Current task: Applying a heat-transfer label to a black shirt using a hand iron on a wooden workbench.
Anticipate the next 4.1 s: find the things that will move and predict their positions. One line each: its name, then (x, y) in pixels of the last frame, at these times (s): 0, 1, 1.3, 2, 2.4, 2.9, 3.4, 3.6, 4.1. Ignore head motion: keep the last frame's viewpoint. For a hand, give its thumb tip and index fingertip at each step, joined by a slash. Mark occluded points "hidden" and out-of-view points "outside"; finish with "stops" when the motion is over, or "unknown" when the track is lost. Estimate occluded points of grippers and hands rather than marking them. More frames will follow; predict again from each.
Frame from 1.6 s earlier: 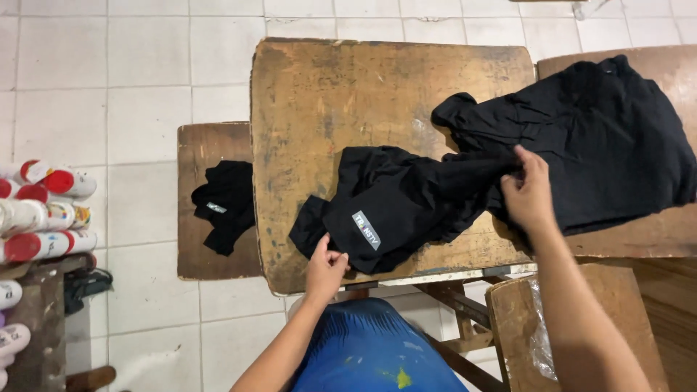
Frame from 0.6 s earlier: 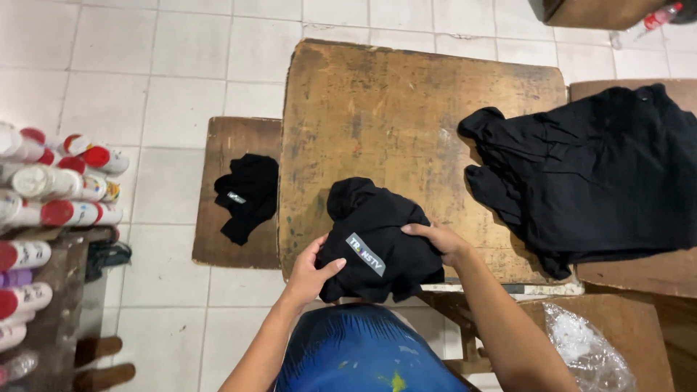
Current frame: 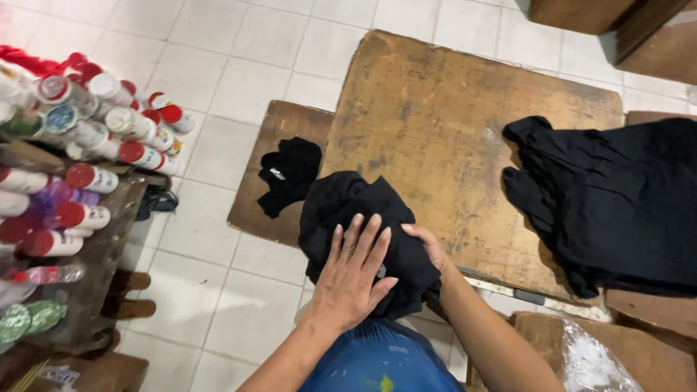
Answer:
black shirt with printed label: (365, 240) (286, 256) (284, 237) (291, 161) (284, 168) stops
left hand: (396, 279)/(389, 234) (158, 256)/(178, 243) (165, 234)/(176, 227) (183, 275)/(180, 278) (181, 294)/(176, 295) (204, 317)/(198, 311) (293, 299)/(290, 288) (378, 298)/(377, 280) (401, 229)/(403, 207)
right hand: (409, 228)/(393, 230) (269, 242)/(250, 252) (237, 209)/(239, 205) (259, 122)/(298, 114) (240, 194)/(248, 194) (337, 315)/(343, 309) (410, 359)/(416, 354) (429, 347)/(428, 340) (508, 311)/(500, 306)

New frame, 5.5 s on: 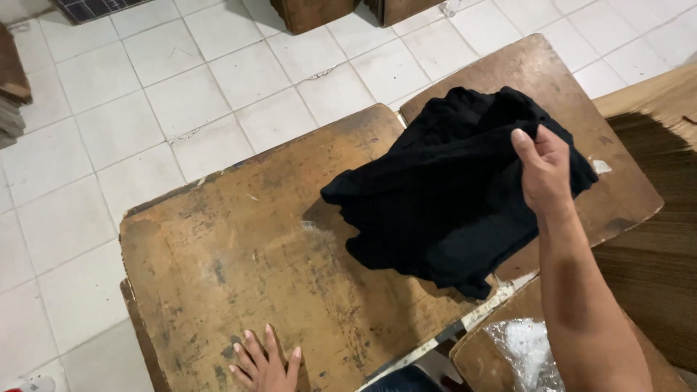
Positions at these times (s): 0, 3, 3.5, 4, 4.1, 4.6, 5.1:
plain black shirt: (457, 191) hidden hidden (314, 136) (353, 196) (364, 217) (371, 216)

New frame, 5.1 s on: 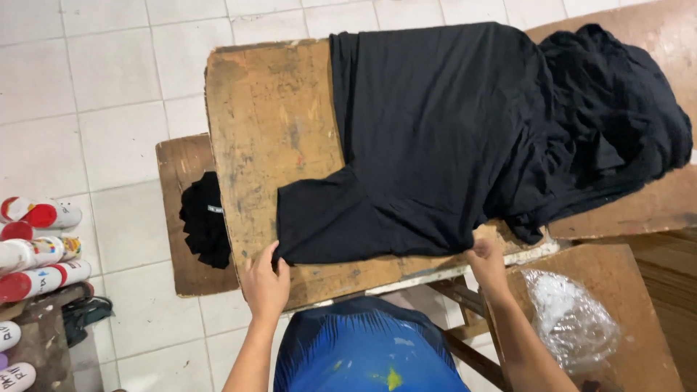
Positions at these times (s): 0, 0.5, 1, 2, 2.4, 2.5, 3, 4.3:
plain black shirt: (430, 147) (441, 129) (441, 123) (435, 117) (441, 123) (438, 126) (435, 140) (438, 131)
left hand: (280, 258)/(275, 242) (289, 194)/(286, 196) (286, 201)/(285, 179) (287, 178)/(266, 165) (282, 227)/(262, 209) (284, 235)/(268, 219) (279, 245)/(279, 248) (346, 233)/(340, 198)
right hand: (469, 253)/(471, 244) (361, 170)/(352, 161) (337, 162)/(346, 165) (310, 205)/(297, 182) (358, 202)/(353, 193) (386, 219)/(385, 216) (395, 252)/(390, 251) (404, 249)/(395, 249)

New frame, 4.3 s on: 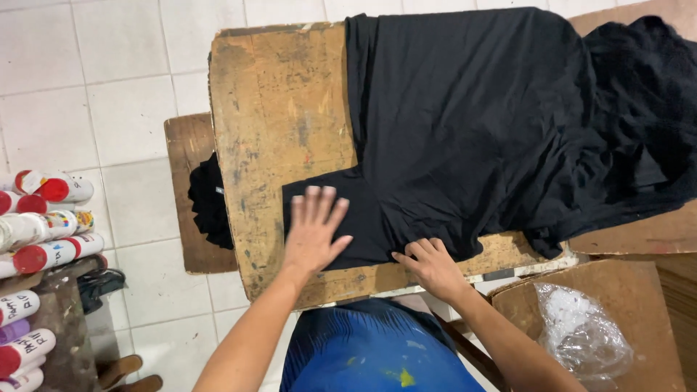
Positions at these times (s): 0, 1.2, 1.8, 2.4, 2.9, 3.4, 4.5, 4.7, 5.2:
hand iron: hidden hidden hidden hidden hidden outside outside outside (487, 358)
left hand: (351, 242)/(346, 205) (380, 237)/(375, 201) (386, 296)/(402, 265) (347, 226)/(331, 188) (343, 225)/(334, 188) (377, 309)/(395, 278) (339, 312)/(304, 289) (334, 320)/(302, 296) (290, 285)/(266, 257)
right hand: (410, 262)/(402, 261) (410, 263)/(411, 262) (426, 257)/(417, 253) (339, 217)/(335, 183) (368, 242)/(369, 204) (459, 347)/(459, 332) outside outside (498, 335)/(489, 332)

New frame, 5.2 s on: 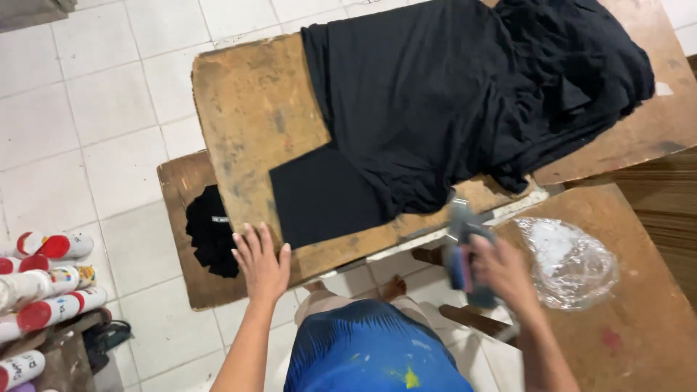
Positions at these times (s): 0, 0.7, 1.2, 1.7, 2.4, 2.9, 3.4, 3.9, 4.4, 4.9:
hand iron: (468, 253) (268, 190) (308, 195) (325, 205) (310, 209) (328, 249) (553, 336) outside (657, 358) (635, 334)
left hand: (288, 248)/(262, 227) (285, 245)/(265, 222) (286, 246)/(266, 221) (287, 248)/(266, 222) (286, 246)/(265, 221) (287, 251)/(266, 223) (299, 286)/(274, 270) (330, 252)/(306, 236) (291, 230)/(276, 223) (287, 228)/(287, 231)
right hand: (478, 241)/(472, 246) (295, 210)/(314, 221) (330, 213)/(351, 219) (345, 221)/(366, 230) (331, 229)/(352, 234) (338, 266)/(358, 262) (570, 323)/(560, 350) (696, 373)/(671, 360) (651, 379)/(634, 385) (485, 243)/(486, 237)

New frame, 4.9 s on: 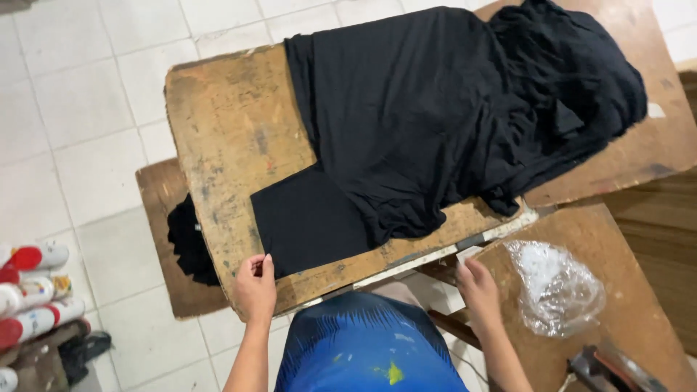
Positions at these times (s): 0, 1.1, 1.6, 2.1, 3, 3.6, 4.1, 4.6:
plain black shirt: (392, 125) (405, 99) outside (463, 81) (453, 115) stops
left hand: (266, 258)/(266, 260) (281, 186)/(281, 177) outside (276, 120)/(285, 100) (293, 237)/(283, 231) (325, 209)/(309, 182) (314, 206)/(295, 179) (320, 207)/(299, 177)
right hand: (470, 271)/(472, 262) (484, 105)/(497, 91) unknown

